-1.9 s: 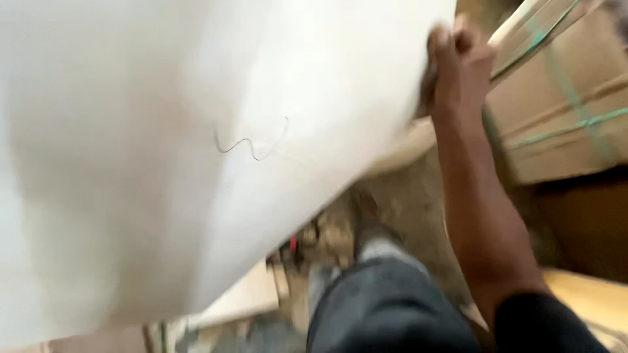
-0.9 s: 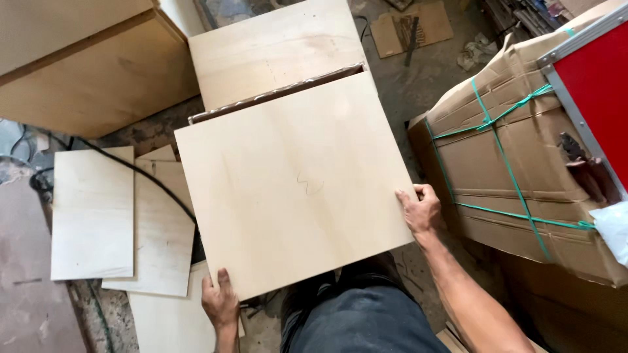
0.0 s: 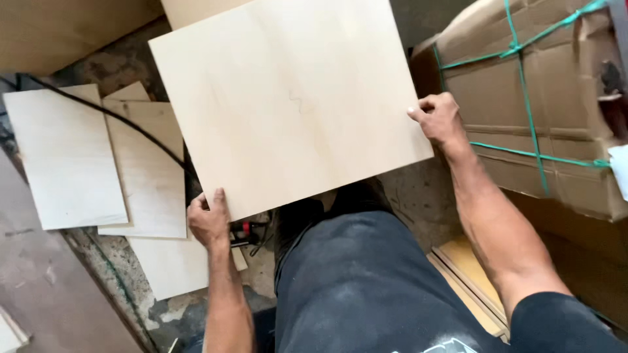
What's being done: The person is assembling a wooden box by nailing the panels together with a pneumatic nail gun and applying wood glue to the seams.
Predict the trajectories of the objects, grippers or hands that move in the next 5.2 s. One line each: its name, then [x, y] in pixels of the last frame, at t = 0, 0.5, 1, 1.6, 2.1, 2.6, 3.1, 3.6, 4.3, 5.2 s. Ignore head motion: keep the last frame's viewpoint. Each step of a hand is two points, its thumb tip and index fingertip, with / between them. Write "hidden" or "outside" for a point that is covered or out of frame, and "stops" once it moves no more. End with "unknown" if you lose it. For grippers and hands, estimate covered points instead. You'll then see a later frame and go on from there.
left hand: [219, 193]/[205, 196] [227, 195]/[214, 193] [228, 197]/[212, 195] [220, 224]/[221, 212] [234, 215]/[232, 220] [235, 212]/[232, 216] [227, 217]/[221, 220] stops
right hand: [409, 112]/[415, 107] [409, 124]/[410, 109] [410, 128]/[410, 112] [406, 139]/[423, 122] [425, 149]/[428, 139] [424, 147]/[428, 139] [422, 145]/[424, 139] [423, 147]/[427, 145] [419, 162]/[423, 145] [423, 155]/[426, 149]

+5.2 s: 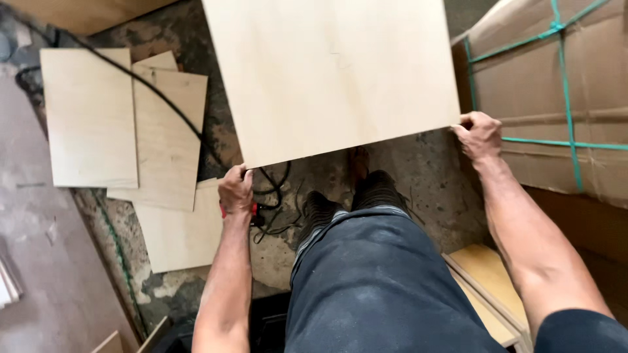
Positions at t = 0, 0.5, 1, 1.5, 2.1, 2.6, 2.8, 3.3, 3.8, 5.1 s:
plywood panel with pencil squiggle: [332, 57] [335, 51] [335, 50] [338, 52] [338, 54] [342, 54] [343, 55] [345, 51] [331, 53] [332, 48]
red pneumatic nail gun: [253, 212] [253, 212] [253, 212] [253, 212] [253, 212] [253, 212] [253, 212] [253, 212] [253, 212] [242, 220]
left hand: [252, 171]/[247, 169] [251, 170]/[247, 170] [246, 173]/[245, 175] [321, 158]/[296, 130] [264, 174]/[242, 165] [253, 174]/[249, 170] [253, 174]/[251, 171] [253, 174]/[249, 168] [253, 173]/[254, 173] [255, 208]/[255, 223]
right hand: [457, 125]/[460, 119] [458, 124]/[464, 121] [458, 126]/[467, 121] [441, 143]/[459, 106] [452, 131]/[464, 114] [449, 126]/[466, 117] [455, 125]/[467, 117] [461, 132]/[470, 114] [450, 165]/[460, 161] [333, 191]/[326, 177]

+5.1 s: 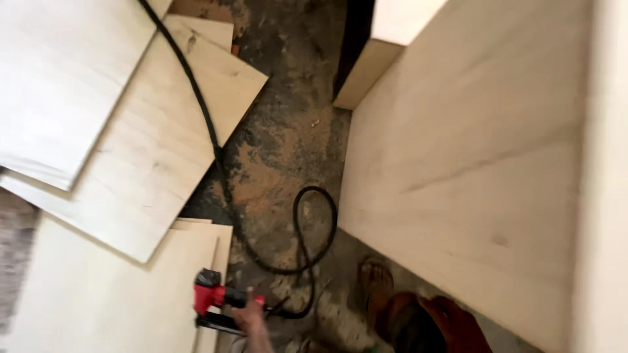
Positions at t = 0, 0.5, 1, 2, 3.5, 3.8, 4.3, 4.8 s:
red pneumatic nail gun: [218, 299] outside hidden hidden hidden hidden hidden hidden
left hand: [249, 287]/[235, 309] outside unknown
right hand: [427, 328]/[418, 296] outside unknown

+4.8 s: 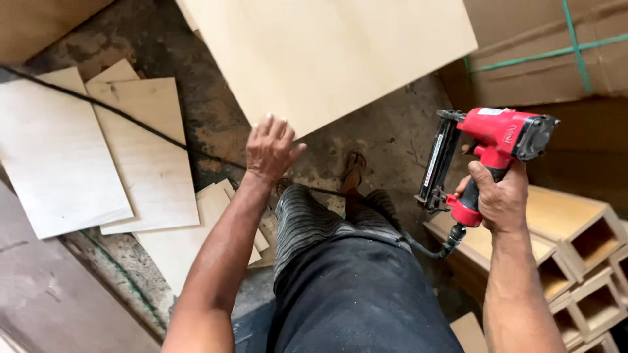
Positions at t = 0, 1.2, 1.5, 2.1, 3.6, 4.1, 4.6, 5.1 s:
red pneumatic nail gun: [483, 155] [415, 112] [415, 107] [411, 110] [557, 91] [543, 67] [531, 51] [530, 49]
left hand: [304, 141]/[291, 127] [344, 121]/[363, 93] [349, 124]/[366, 98] [352, 129]/[366, 99] [449, 70]/[467, 33] [451, 72]/[468, 33] [451, 73]/[471, 33] [458, 71]/[475, 30]
right hand: [471, 162]/[483, 151] [411, 126]/[416, 111] [408, 122]/[412, 105] [408, 124]/[417, 105] [549, 108]/[549, 99] [538, 85]/[537, 84] [530, 68]/[533, 59] [531, 67]/[530, 55]

